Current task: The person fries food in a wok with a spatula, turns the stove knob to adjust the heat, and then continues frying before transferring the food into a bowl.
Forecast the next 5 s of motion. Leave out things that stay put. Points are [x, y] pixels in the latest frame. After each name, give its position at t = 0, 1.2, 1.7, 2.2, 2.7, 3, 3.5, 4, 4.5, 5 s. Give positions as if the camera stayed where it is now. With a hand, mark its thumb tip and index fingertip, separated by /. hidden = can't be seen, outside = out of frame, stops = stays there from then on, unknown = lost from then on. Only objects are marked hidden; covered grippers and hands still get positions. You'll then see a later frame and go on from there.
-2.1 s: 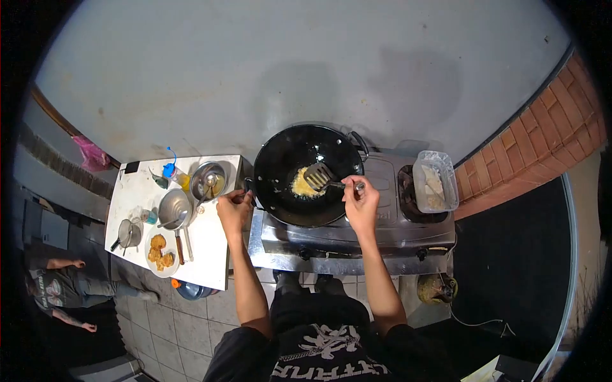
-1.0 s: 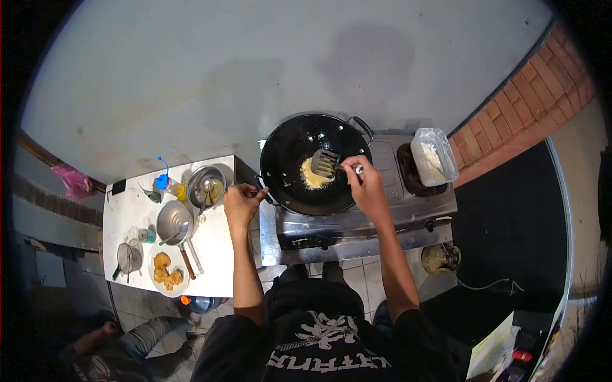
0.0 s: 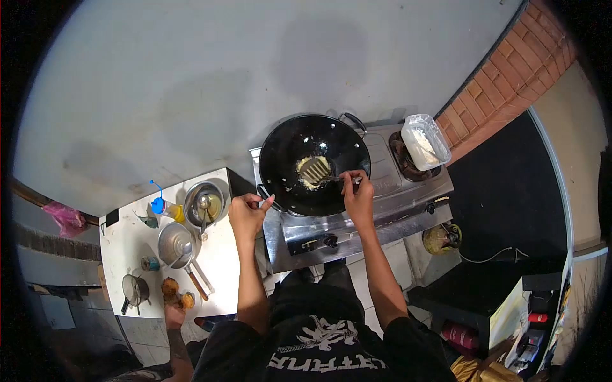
slotted metal spatula: [323, 174] [328, 173] [326, 173] [327, 167] [320, 169] [320, 170] [321, 168] [328, 160] [328, 169] [328, 169]
right hand: [345, 175]/[346, 176] [349, 177]/[349, 178] [349, 174]/[349, 176] [345, 173]/[346, 172] [343, 173]/[343, 174] [343, 175]/[343, 176] [340, 173]/[341, 172] [346, 152]/[347, 153] [345, 162]/[347, 164] [343, 164]/[347, 170]

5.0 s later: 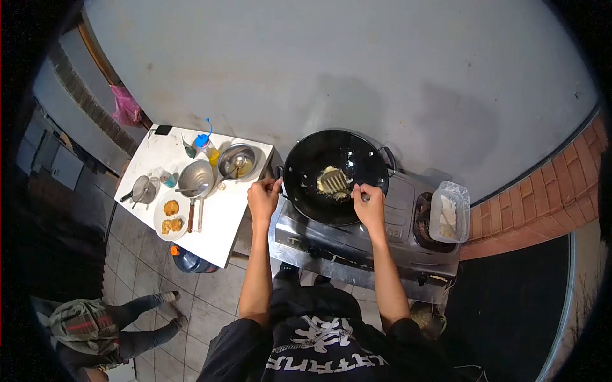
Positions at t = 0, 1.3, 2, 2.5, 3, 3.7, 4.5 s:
slotted metal spatula: [340, 183] [346, 173] [345, 185] [338, 183] [338, 185] [330, 187] [328, 184]
right hand: [355, 186]/[357, 194] [356, 167]/[360, 169] [358, 189]/[359, 190] [354, 187]/[356, 188] [356, 191]/[355, 195] [350, 200]/[349, 202] [346, 196]/[344, 199]

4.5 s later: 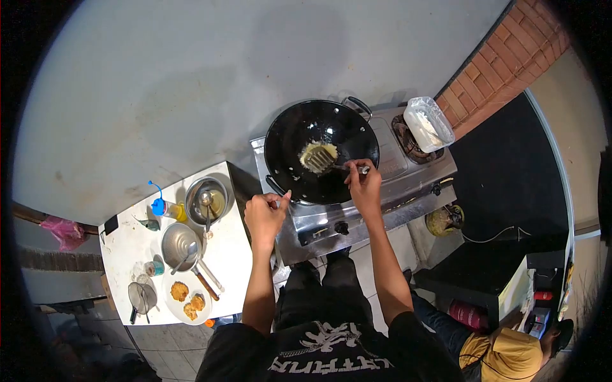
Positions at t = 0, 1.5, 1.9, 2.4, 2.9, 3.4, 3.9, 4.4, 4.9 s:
slotted metal spatula: [327, 163] [329, 166] [326, 165] [332, 164] [334, 163] [336, 159] [344, 156] [348, 156] [342, 152]
right hand: [353, 164]/[351, 167] [356, 162]/[355, 165] [356, 161]/[354, 163] [361, 159]/[360, 163] [364, 158]/[361, 161] [360, 152]/[358, 155] [360, 150]/[360, 151] [361, 147]/[362, 148] [356, 148]/[355, 149]

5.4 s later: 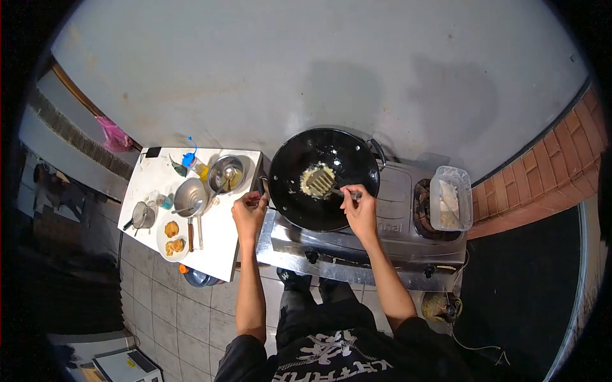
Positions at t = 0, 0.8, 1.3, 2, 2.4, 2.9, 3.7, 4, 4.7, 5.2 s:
slotted metal spatula: [328, 185] [328, 178] [329, 187] [318, 178] [319, 194] [318, 191] [313, 190] [318, 190] stops
right hand: [345, 191]/[344, 190] [345, 178]/[346, 179] [354, 190]/[352, 191] [344, 188]/[344, 187] [344, 201]/[344, 204] [343, 201]/[342, 203] [336, 199]/[336, 203] [340, 199]/[341, 204] [345, 186]/[344, 192] [343, 185]/[343, 189]

